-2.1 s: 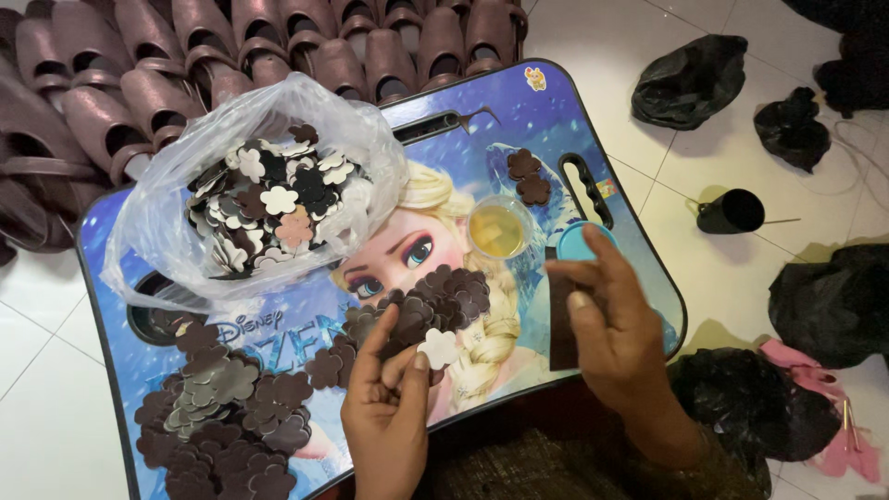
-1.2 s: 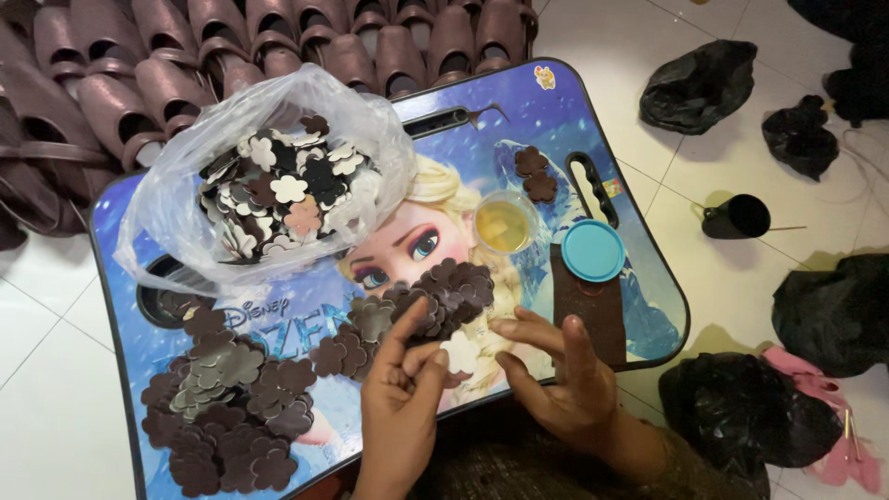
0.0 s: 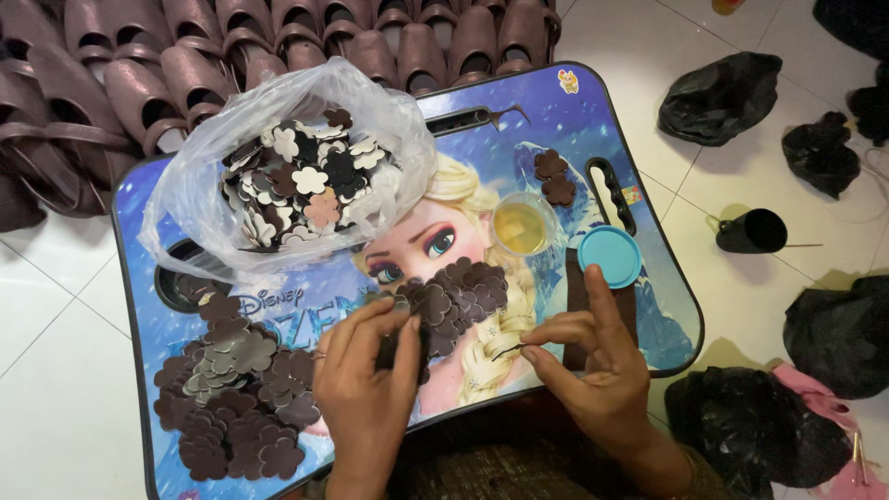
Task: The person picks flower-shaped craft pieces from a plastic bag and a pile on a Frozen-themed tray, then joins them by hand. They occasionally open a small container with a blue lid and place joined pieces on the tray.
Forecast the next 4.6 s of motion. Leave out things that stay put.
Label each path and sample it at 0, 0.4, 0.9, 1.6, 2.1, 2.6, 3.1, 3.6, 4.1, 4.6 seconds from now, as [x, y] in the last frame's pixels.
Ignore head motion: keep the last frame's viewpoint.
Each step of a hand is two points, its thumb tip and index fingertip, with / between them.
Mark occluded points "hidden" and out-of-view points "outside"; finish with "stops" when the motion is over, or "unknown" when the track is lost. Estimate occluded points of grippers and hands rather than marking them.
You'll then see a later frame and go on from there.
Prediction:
small brown flower cutout with white back: [508, 350] [496, 373] [476, 373] [473, 375] [471, 376] [466, 367] [468, 358] stops
brown flower cutout: [390, 347] [459, 372] [466, 373] [470, 373] [469, 374] [464, 366] [467, 358] stops
left hand: [411, 328]/[400, 325] [442, 360]/[434, 336] [422, 352]/[437, 313] [429, 354]/[440, 313] [441, 358]/[436, 312] [456, 365]/[424, 307] [462, 369]/[415, 309] [464, 373]/[412, 311] [479, 389]/[414, 309] [464, 374]/[411, 309]
right hand: [530, 355]/[595, 266] [514, 366]/[539, 254] [496, 368]/[519, 251] [493, 367]/[512, 256] [491, 368]/[510, 253] [502, 361]/[528, 258] [484, 370]/[503, 271] [485, 371]/[506, 270] [488, 363]/[508, 268] [488, 363]/[508, 269]

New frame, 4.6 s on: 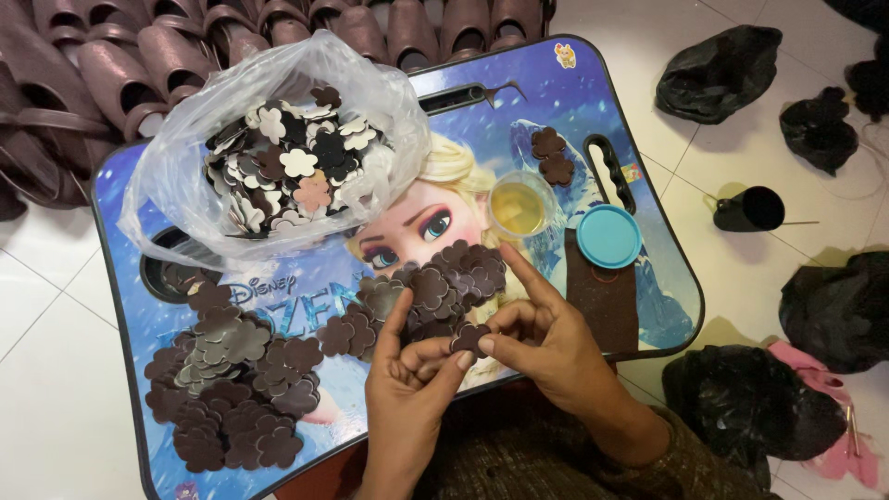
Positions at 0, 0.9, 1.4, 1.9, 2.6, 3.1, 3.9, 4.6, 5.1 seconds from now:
small brown flower cutout with white back: [471, 340] [463, 347] [452, 357] [506, 287] [521, 216] [533, 161] stops
brown flower cutout: [469, 340] [461, 347] [449, 358] [503, 288] hidden hidden hidden hidden hidden
small clear cup of yellow glue: [521, 206] [521, 206] [521, 206] [521, 206] [522, 217] [539, 299] stops
left hand: [463, 360]/[408, 296] [461, 348]/[423, 295] [454, 366]/[410, 310] [449, 367]/[404, 299] [345, 344]/[318, 304] [270, 186]/[264, 165] [283, 156]/[280, 157] [322, 169]/[314, 159] [315, 124]/[306, 116]
right hand: [487, 348]/[505, 253] [497, 349]/[516, 255] [473, 370]/[487, 277] [529, 292]/[556, 208] [508, 252]/[534, 114] [526, 337]/[541, 222] [540, 335]/[596, 240] [545, 329]/[603, 236] [559, 333]/[617, 244]

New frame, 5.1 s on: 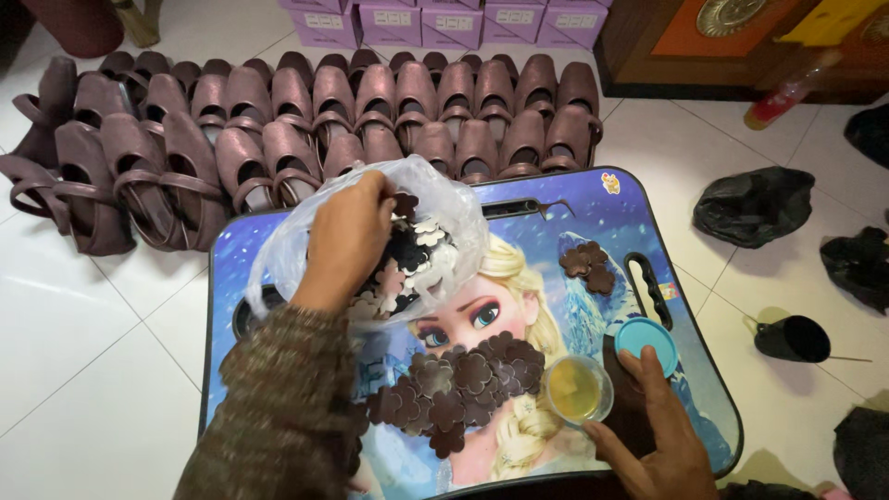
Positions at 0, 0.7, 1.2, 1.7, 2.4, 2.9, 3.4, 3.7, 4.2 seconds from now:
small brown flower cutout with white back: hidden hidden hidden hidden [366, 272] hidden hidden hidden [424, 431]
left hand: [388, 206]/[382, 199] [363, 335]/[347, 289] [375, 315]/[368, 295] [367, 290]/[365, 261] [354, 279]/[352, 266] [427, 407]/[430, 400] [411, 423]/[410, 391] [411, 425]/[410, 409] [417, 433]/[407, 386]
right hand: [590, 431]/[653, 348] [596, 424]/[655, 346] [592, 420]/[645, 343] [596, 418]/[650, 343] [563, 419]/[613, 338] [541, 439]/[587, 360] [569, 426]/[580, 382] [539, 437]/[564, 385] [536, 431]/[561, 385]

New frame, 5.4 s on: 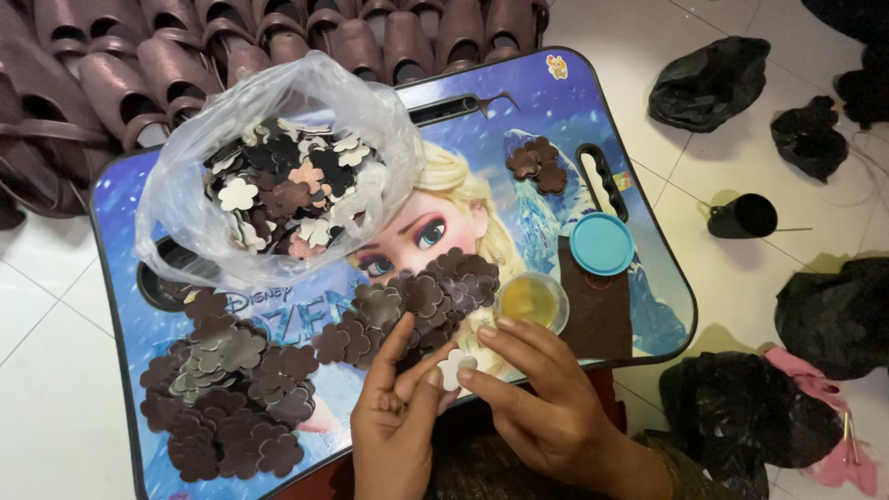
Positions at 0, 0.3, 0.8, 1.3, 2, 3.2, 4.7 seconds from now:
small brown flower cutout with white back: [457, 369] [459, 370] [459, 369] [423, 363] [480, 393] [483, 377] [460, 365]
left hand: [432, 374]/[407, 323] [432, 375]/[407, 317] [431, 370]/[402, 317] [398, 365]/[366, 318] [462, 387]/[446, 327] [425, 365]/[438, 339] [416, 367]/[435, 329]
right hand: [499, 399]/[468, 375] [494, 392]/[465, 371] [508, 404]/[480, 382] [601, 434]/[588, 323] [505, 396]/[549, 329] [505, 370]/[519, 271] [480, 362]/[511, 279]

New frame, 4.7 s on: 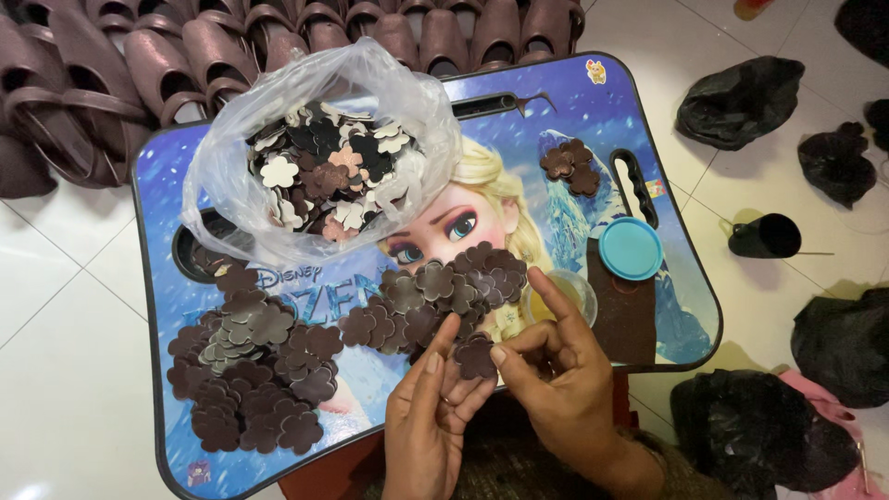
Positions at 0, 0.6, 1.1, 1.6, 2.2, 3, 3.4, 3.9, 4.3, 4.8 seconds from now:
small brown flower cutout with white back: [478, 358] [468, 359] [471, 360] [480, 358] [486, 366] [474, 361] [510, 349] [575, 187] [574, 179] [574, 179]
brown flower cutout: [471, 356] [465, 358] [468, 361] [478, 358] [484, 368] [473, 362] [507, 350] [576, 186] [576, 182] hidden
left hand: [433, 358]/[452, 323] [463, 362]/[444, 318] [464, 363]/[447, 316] [474, 375]/[434, 319] [479, 377]/[432, 315] [467, 374]/[420, 313] [488, 379]/[451, 316] [552, 438]/[581, 416] [541, 421]/[554, 409] [366, 228]/[361, 217]
right hand: [498, 356]/[535, 276] [493, 360]/[532, 277] [487, 363]/[515, 275] [498, 359]/[523, 276] [496, 357]/[506, 279] [515, 350]/[528, 266] [525, 345]/[542, 262] [583, 187]/[613, 113] [573, 206]/[615, 111] [616, 290]/[625, 248]

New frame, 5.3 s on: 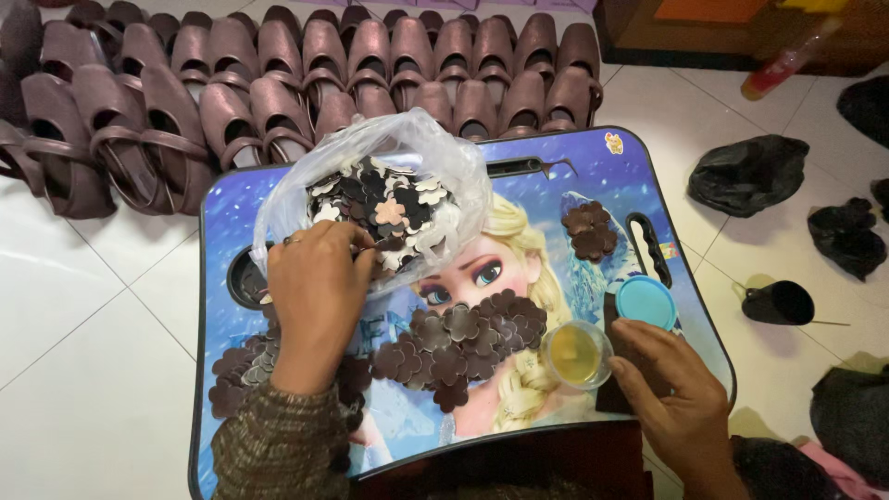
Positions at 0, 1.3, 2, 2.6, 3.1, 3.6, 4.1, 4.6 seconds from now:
small brown flower cutout with white back: hidden [471, 394] [487, 387] [503, 393] [504, 402] [506, 411] [528, 431] [530, 419]
left hand: [371, 252]/[362, 249] [454, 390]/[454, 380] [475, 395]/[449, 343] [487, 405]/[457, 346] [486, 411]/[456, 350] [485, 413]/[458, 349] [500, 421]/[496, 374] [440, 365]/[426, 358]
right hand: [613, 362]/[619, 325] [555, 417]/[583, 361] [552, 430]/[581, 387] [549, 437]/[534, 410] [533, 430]/[518, 401] [569, 422]/[582, 401] [551, 443]/[561, 406] [550, 427]/[572, 364]

